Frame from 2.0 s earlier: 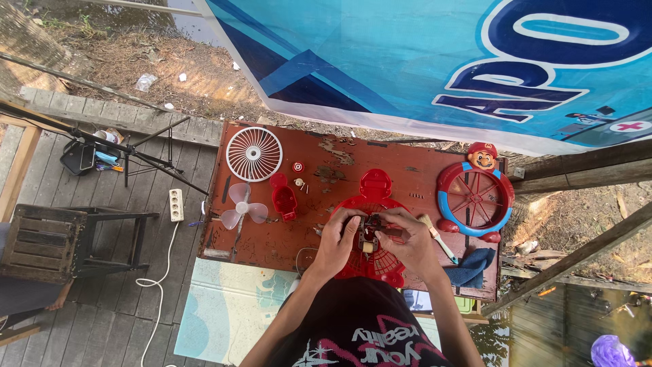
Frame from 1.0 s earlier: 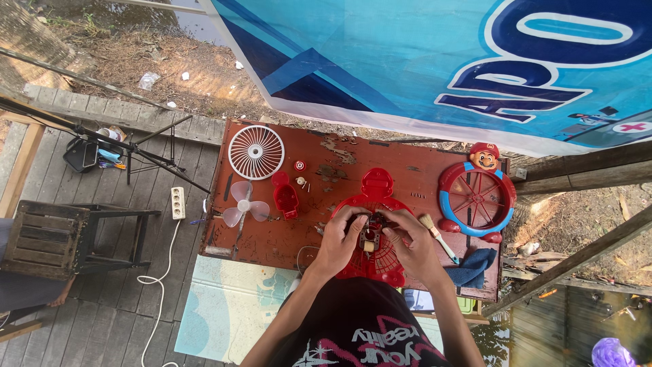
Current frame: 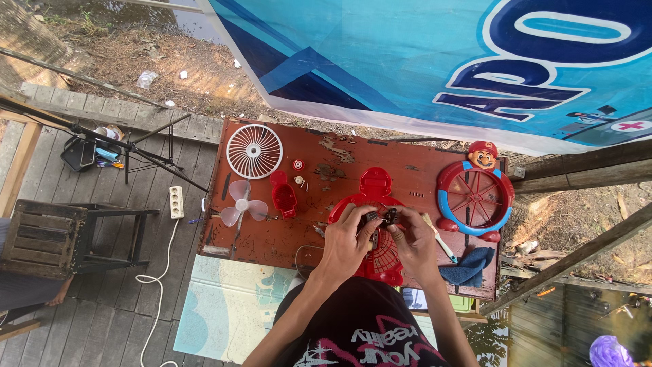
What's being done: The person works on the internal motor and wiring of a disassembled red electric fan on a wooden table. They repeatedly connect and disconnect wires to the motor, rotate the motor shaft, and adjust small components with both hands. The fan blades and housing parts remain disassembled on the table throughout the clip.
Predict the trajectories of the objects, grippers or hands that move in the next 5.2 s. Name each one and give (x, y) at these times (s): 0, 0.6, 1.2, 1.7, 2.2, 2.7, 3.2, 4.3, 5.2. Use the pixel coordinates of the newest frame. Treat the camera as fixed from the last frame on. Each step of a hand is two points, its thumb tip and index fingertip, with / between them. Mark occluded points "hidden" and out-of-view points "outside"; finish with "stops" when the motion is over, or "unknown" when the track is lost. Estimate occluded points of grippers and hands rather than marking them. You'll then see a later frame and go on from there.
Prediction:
motor end bracket with rotor: (389, 217) (389, 218) (388, 219) (391, 227) (390, 230) (387, 236) (377, 237) hidden hidden
left hand: (379, 222)/(374, 212) (373, 217)/(372, 211) (359, 215)/(376, 208) (357, 210)/(368, 211) (365, 218)/(372, 224) (360, 229)/(362, 232) (362, 254)/(359, 226) stops
right hand: (389, 226)/(390, 210) (389, 227)/(389, 210) (375, 232)/(381, 210) (382, 236)/(385, 215) (380, 239)/(381, 219) (378, 245)/(379, 229) (374, 245)/(371, 230) (372, 242)/(369, 229) (375, 244)/(375, 228)

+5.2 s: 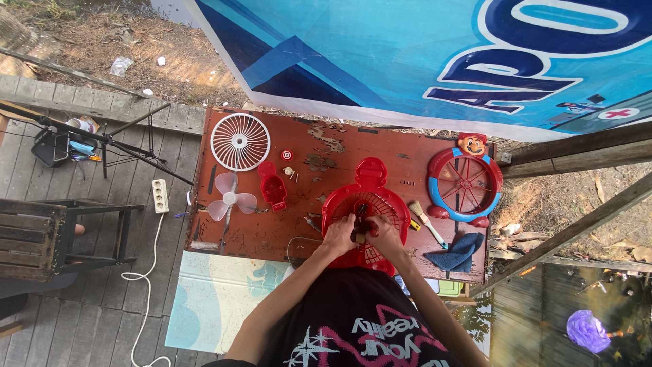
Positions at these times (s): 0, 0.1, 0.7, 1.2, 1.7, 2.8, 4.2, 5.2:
small dark metal fan motor: (361, 230) (361, 230) (360, 232) (363, 236) (365, 235) (365, 235) (366, 236) (376, 237)
left hand: (357, 246)/(351, 219) (358, 246)/(351, 217) (353, 247)/(353, 221) (359, 252)/(360, 219) (365, 250)/(364, 222) (359, 224)/(361, 234) (357, 226)/(360, 233) (356, 225)/(365, 216)
right hand: (367, 234)/(367, 218) (366, 233)/(367, 217) (361, 238)/(365, 220) (364, 236)/(366, 226) (375, 229)/(369, 223) (370, 229)/(369, 221) (376, 228)/(367, 221) (386, 231)/(367, 222)

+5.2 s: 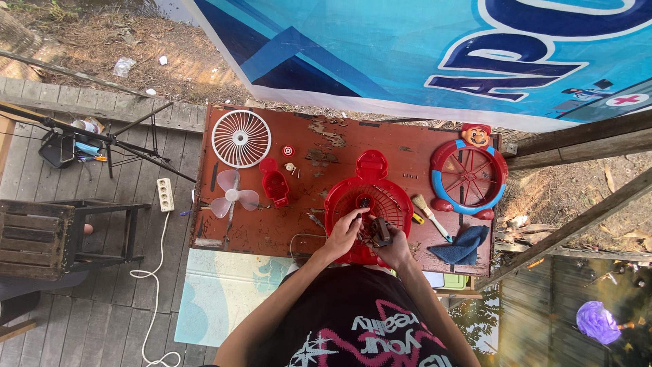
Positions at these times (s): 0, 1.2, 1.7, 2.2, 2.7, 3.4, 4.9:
left hand: (358, 221)/(367, 212) (363, 222)/(364, 214) (360, 226)/(362, 218) (362, 226)/(365, 217) (361, 226)/(365, 218) (372, 229)/(374, 212) (370, 231)/(369, 217)
right hand: (388, 227)/(369, 217) (383, 214)/(368, 217) (379, 214)/(366, 221) (378, 215)/(364, 219) (376, 214)/(362, 216) (389, 213)/(375, 219) (386, 218)/(378, 217)

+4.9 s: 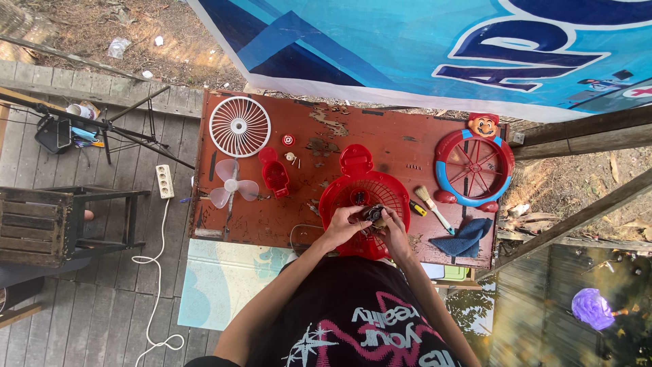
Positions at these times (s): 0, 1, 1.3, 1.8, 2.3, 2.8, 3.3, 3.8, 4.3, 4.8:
right hand: (386, 211)/(378, 209) (383, 213)/(377, 210) (379, 219)/(375, 209) (377, 223)/(374, 206) (374, 226)/(382, 209) (372, 229)/(378, 208) (374, 225)/(376, 209) (373, 225)/(377, 209) (374, 226)/(375, 214) (379, 213)/(373, 210)

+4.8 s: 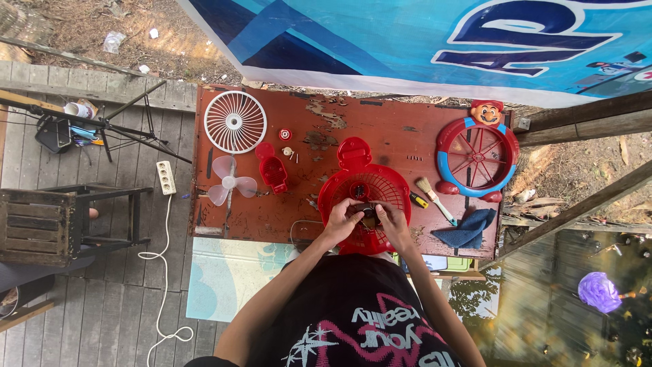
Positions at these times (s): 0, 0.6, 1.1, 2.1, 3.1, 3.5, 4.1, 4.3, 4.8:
small dark metal fan motor: (367, 212) (382, 214) (373, 215) (361, 216) stops
left hand: (363, 215)/(362, 208) (351, 212)/(354, 210) (372, 203)/(374, 205) (351, 198)/(361, 204) (353, 200)/(363, 208) (348, 199)/(361, 202) (349, 200)/(361, 204) (352, 201)/(363, 202) (360, 209)/(366, 207)
right hand: (377, 207)/(371, 203) (377, 207)/(384, 206) (366, 220)/(376, 209) (374, 210)/(370, 205) (375, 210)/(370, 203) (373, 213)/(380, 196) stops

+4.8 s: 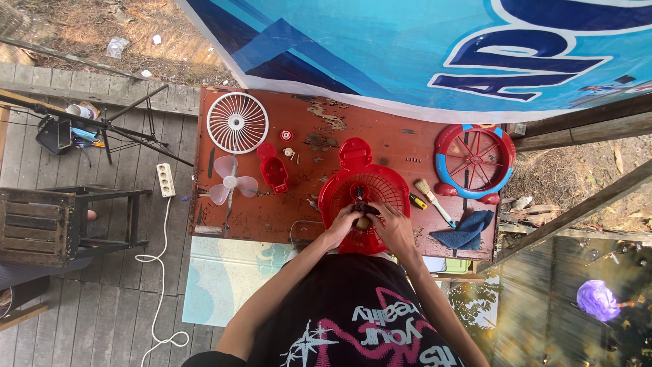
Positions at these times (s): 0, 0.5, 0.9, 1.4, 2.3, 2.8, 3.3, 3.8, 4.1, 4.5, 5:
left hand: (359, 211)/(365, 209) (362, 210)/(367, 210) (361, 210)/(361, 207) (362, 212)/(365, 213) (360, 214)/(364, 212) (357, 208)/(365, 211) (358, 206)/(365, 213) (364, 211)/(365, 214) (367, 214)/(359, 223) (368, 213)/(357, 221) (373, 218)/(362, 211)
right hand: (372, 216)/(371, 204) (377, 216)/(377, 204) (386, 202)/(379, 203) (375, 213)/(372, 203) (371, 220)/(367, 205) (369, 219)/(367, 206) (375, 215)/(375, 209) (374, 217)/(370, 214) (374, 216)/(364, 216) (372, 220)/(365, 219) (375, 219)/(362, 215)

